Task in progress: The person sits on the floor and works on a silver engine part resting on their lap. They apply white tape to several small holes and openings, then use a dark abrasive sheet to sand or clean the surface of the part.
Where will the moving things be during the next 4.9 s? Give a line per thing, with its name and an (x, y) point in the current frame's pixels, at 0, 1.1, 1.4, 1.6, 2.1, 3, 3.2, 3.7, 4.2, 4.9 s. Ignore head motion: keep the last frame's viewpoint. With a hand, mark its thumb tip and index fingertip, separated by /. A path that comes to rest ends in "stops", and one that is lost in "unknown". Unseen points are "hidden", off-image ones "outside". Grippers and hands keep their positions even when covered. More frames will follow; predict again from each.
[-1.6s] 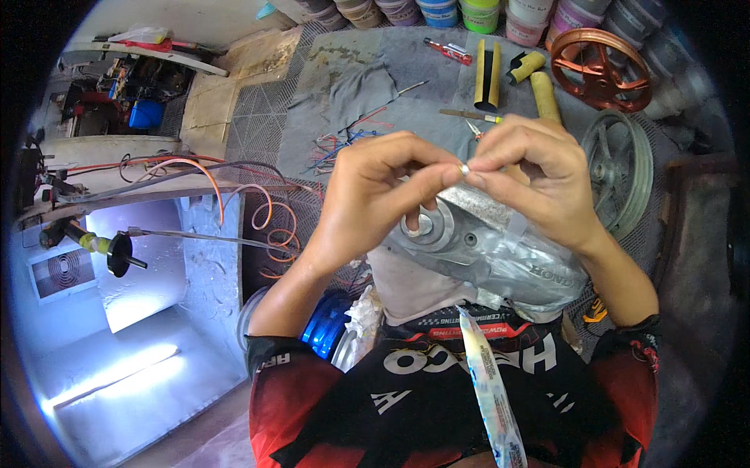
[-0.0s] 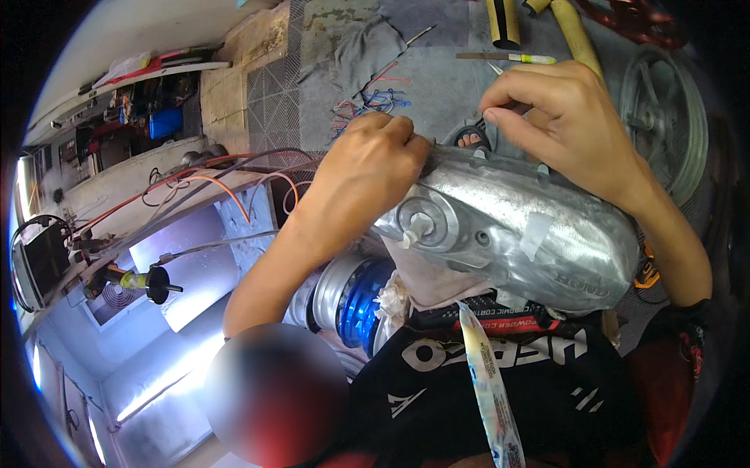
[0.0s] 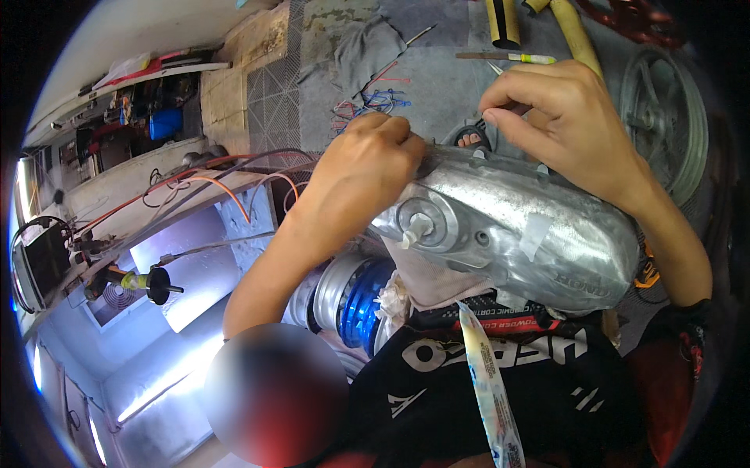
silver Honda engine cover: (504, 228) (500, 229) (501, 229) (501, 229) (501, 227) (493, 206) stops
long printed plastic tube wrapper: (490, 388) (490, 388) (490, 388) (490, 388) (490, 388) (452, 431) (468, 446) (468, 445) (483, 461) (491, 440)
left hand: (406, 162)/(407, 152) (404, 155)/(407, 144) (408, 156)/(412, 143) (407, 154)/(411, 143) (407, 151)/(410, 138) (364, 422)/(378, 405) (389, 422)/(392, 413) (412, 398)/(398, 397) (428, 384)/(428, 380) (494, 384)/(506, 377)
right hand: (496, 115)/(499, 105) (509, 125)/(513, 121) (508, 126)/(513, 121) (508, 126)/(513, 121) (512, 119)/(517, 115) (375, 463)/outside (386, 438)/(370, 449) (384, 413)/(361, 412) (393, 426)/(394, 430) (530, 419)/(538, 428)

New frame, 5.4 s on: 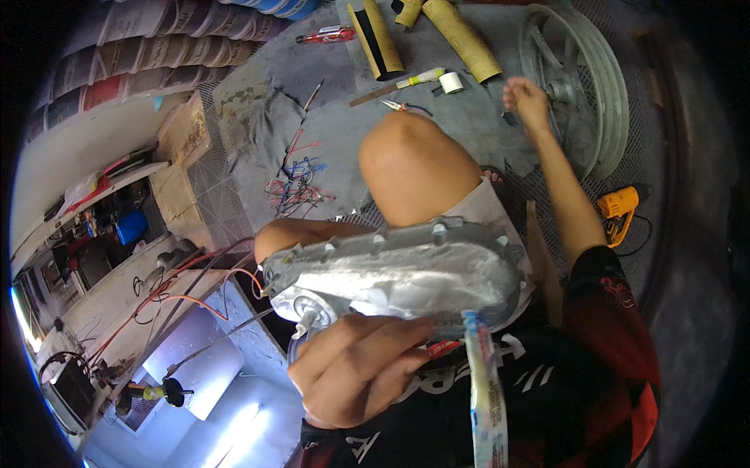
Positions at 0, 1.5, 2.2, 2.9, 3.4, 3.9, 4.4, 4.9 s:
large dark sandpaper sheet with yellow back: (408, 11) (408, 11) (402, 1) (385, 5) (130, 236) outside outside outside
left hand: (426, 341)/(406, 323) (292, 336)/(292, 330) (255, 347)/(263, 343) (242, 356)/(248, 349) (176, 247)/(186, 197) (212, 315)/(211, 279) (317, 416)/(305, 400) (336, 458)/(322, 448)
right hand: (512, 85)/(506, 83) (434, 93)/(431, 87) (422, 39)/(408, 25) outside unknown

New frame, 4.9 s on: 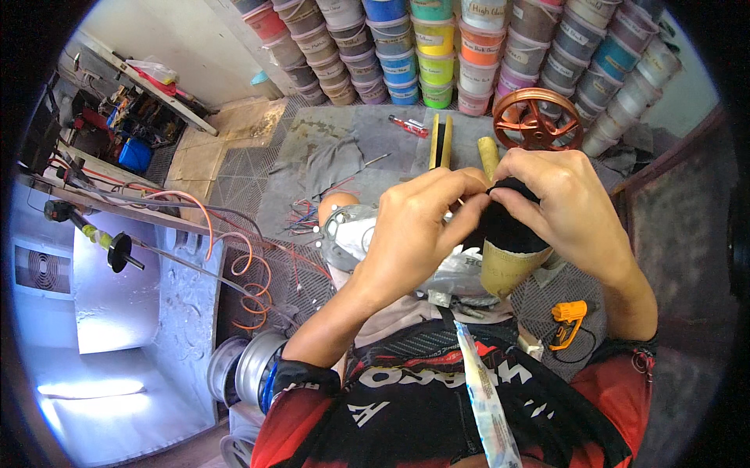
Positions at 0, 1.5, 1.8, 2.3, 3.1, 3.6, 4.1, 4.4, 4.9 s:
large dark sandpaper sheet with yellow back: (510, 240) (488, 244) (494, 235) (488, 243) (495, 236) (495, 237) (500, 267) (508, 218) (498, 99)
small dark sandpaper strip: hidden hidden hidden hidden (444, 190) (438, 179) (433, 166) (444, 177) (353, 154)
left hand: (480, 203)/(478, 189) (463, 195)/(463, 193) (463, 193)/(460, 190) (462, 193)/(452, 192) (456, 199)/(458, 183) (450, 190)/(441, 185) (444, 187)/(436, 188) (455, 192)/(448, 182) (378, 166)/(332, 143)
right hand: (504, 195)/(509, 180) (496, 208)/(502, 191) (496, 199)/(501, 183) (494, 206)/(501, 192) (496, 197)/(505, 180) (488, 198)/(497, 180) (499, 223)/(502, 203) (513, 190)/(517, 170) (516, 64)/(524, 59)

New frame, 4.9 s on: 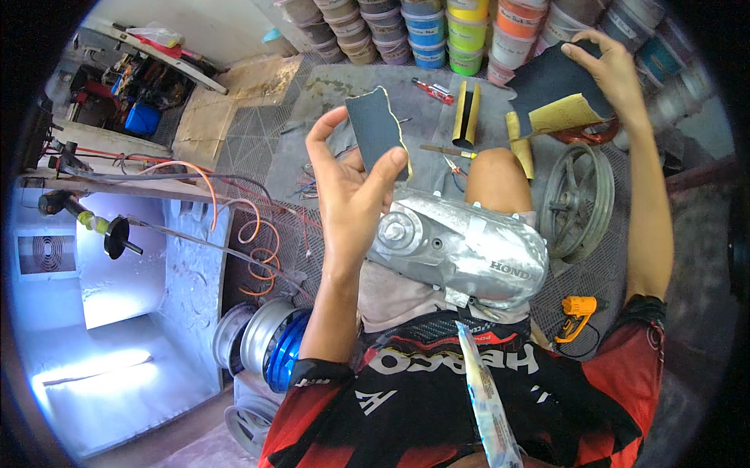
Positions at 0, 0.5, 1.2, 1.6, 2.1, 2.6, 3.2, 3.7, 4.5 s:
large dark sandpaper sheet with yellow back: (560, 91) (483, 130) hidden hidden hidden hidden hidden hidden hidden
small dark sandpaper strip: (377, 131) (461, 180) (529, 124) (535, 146) hidden hidden hidden (518, 149) (513, 154)
left hand: (407, 150)/(352, 116) (467, 217)/(443, 176) (531, 170)/(536, 138) (518, 156)/(521, 143) (512, 174)/(510, 162) (509, 165)/(509, 160) (521, 169)/(523, 159) (506, 177)/(506, 167) (501, 190)/(510, 177)
right hand: (569, 48)/(577, 44) (560, 87)/(555, 73) (559, 141)/(558, 135) (543, 148)/(538, 140) (523, 178)/(524, 170) (519, 165)/(519, 156) (528, 173)/(530, 161) (520, 182)/(522, 169) (523, 191)/(524, 178)

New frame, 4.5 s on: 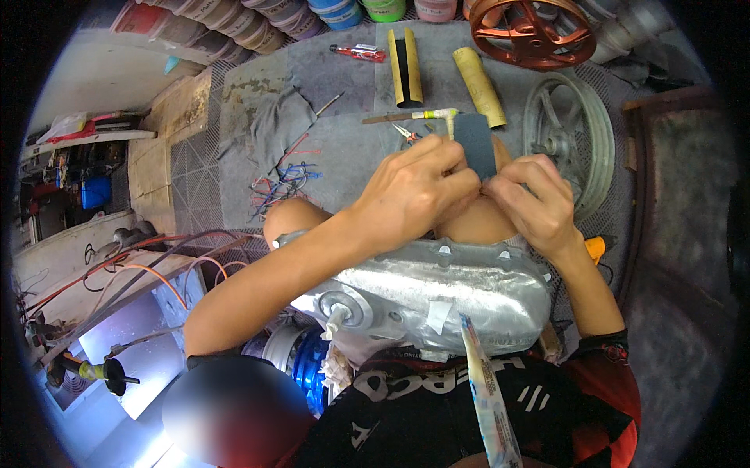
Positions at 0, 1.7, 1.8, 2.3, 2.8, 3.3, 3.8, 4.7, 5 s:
small dark sandpaper strip: (472, 144) (469, 138) (470, 137) (468, 140) (474, 143) (463, 130) (465, 122) (459, 125) (459, 125)
left hand: (464, 203)/(474, 185) (451, 191)/(464, 176) (453, 194)/(466, 176) (459, 190)/(468, 175) (463, 195)/(467, 180) (472, 168)/(463, 167) (463, 167)/(465, 154) (457, 183)/(470, 161) (460, 183)/(471, 161)
right hand: (497, 196)/(495, 180) (500, 190)/(495, 173) (496, 188)/(494, 174) (489, 189)/(490, 177) (492, 188)/(494, 177) (500, 184)/(492, 165) (503, 180)/(491, 156) stops

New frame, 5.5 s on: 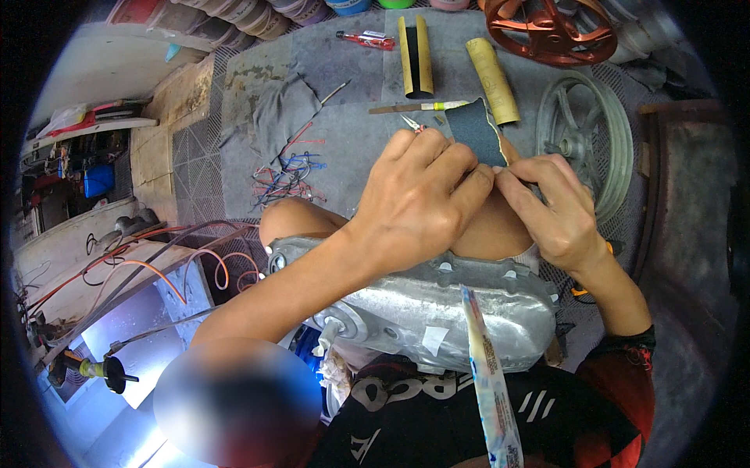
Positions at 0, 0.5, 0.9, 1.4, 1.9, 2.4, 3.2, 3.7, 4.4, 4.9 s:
left hand: (467, 197)/(483, 172) (471, 193)/(486, 169) (468, 174)/(478, 158) (462, 178)/(478, 158) (465, 186)/(482, 158) (473, 183)/(483, 164) (459, 193)/(482, 164) (470, 192)/(483, 172) (457, 196)/(470, 179) (463, 192)/(470, 178)
right hand: (515, 199)/(504, 172) (521, 198)/(512, 175) (516, 185)/(506, 162) (512, 173)/(504, 152) (509, 176)/(506, 156) (514, 183)/(505, 158) (512, 182)/(508, 163) (511, 193)/(506, 169) (504, 187)/(505, 169) (508, 186)/(509, 173)

